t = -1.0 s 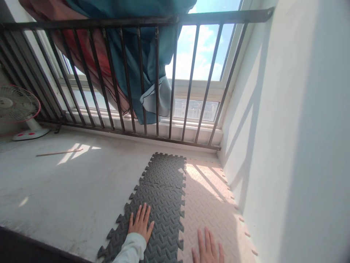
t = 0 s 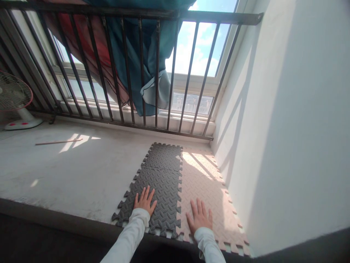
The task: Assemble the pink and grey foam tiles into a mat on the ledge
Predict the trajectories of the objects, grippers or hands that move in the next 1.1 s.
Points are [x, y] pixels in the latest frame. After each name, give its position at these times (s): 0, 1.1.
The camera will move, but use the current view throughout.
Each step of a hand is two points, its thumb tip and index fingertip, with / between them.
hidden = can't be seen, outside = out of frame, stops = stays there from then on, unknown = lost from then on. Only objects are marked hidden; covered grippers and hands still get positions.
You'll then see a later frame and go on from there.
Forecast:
left hand: [153, 201]/[154, 189] [168, 202]/[166, 190]

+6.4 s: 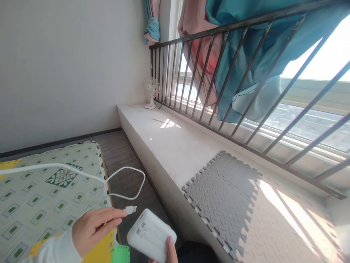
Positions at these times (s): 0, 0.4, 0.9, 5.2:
white power bank: [151, 236] [146, 237] [145, 242] [101, 260]
white USB cable: [105, 181] [90, 196] [92, 192] outside
left hand: [119, 218]/[127, 211] [115, 217]/[124, 215] [109, 222]/[122, 219] outside/[103, 249]
right hand: [170, 237]/[161, 224] [164, 234]/[160, 224] [162, 235]/[156, 228] [113, 259]/[121, 255]

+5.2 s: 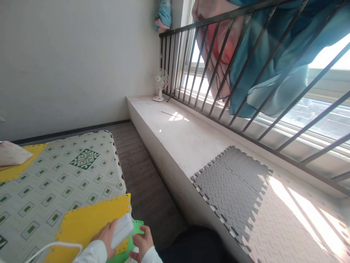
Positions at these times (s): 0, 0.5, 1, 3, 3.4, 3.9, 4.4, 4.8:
grey foam tile: [225, 194] [225, 194] [225, 194] [236, 187] [241, 179] [242, 181] [231, 191] [233, 188]
right hand: [133, 230]/[138, 227] outside/[217, 242] unknown

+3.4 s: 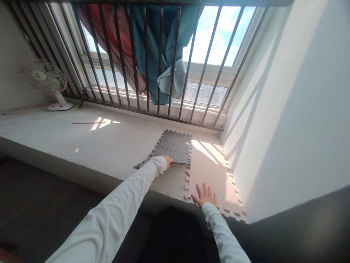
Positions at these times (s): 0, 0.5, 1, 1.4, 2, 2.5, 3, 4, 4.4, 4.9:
grey foam tile: [166, 156] [166, 158] [167, 169] [166, 166] [166, 162] [156, 166] [145, 171] [116, 157] stops
left hand: [168, 166]/[171, 164] [167, 170]/[171, 167] [179, 167]/[177, 160] [184, 157]/[182, 153] [184, 156]/[183, 153] [183, 156]/[183, 152] [156, 194]/[165, 188] [112, 175]/[124, 168] [152, 185]/[161, 178] unknown

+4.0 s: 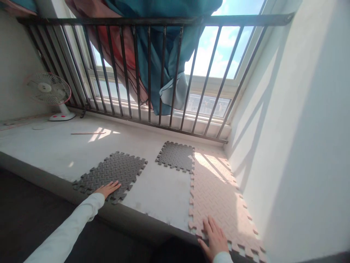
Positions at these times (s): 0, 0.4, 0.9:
left hand: [106, 195]/[120, 186] [151, 209]/[161, 199] unknown
right hand: [204, 239]/[202, 220] [205, 238]/[202, 218] [203, 228]/[201, 215]

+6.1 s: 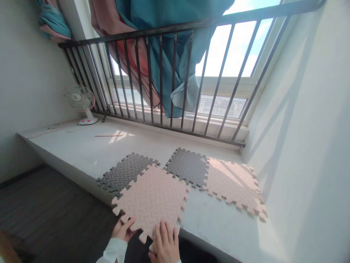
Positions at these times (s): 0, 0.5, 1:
pink foam tile: [153, 200] [123, 176] [126, 177]
left hand: [136, 217]/[130, 212] [108, 190]/[104, 189] [114, 181]/[112, 176]

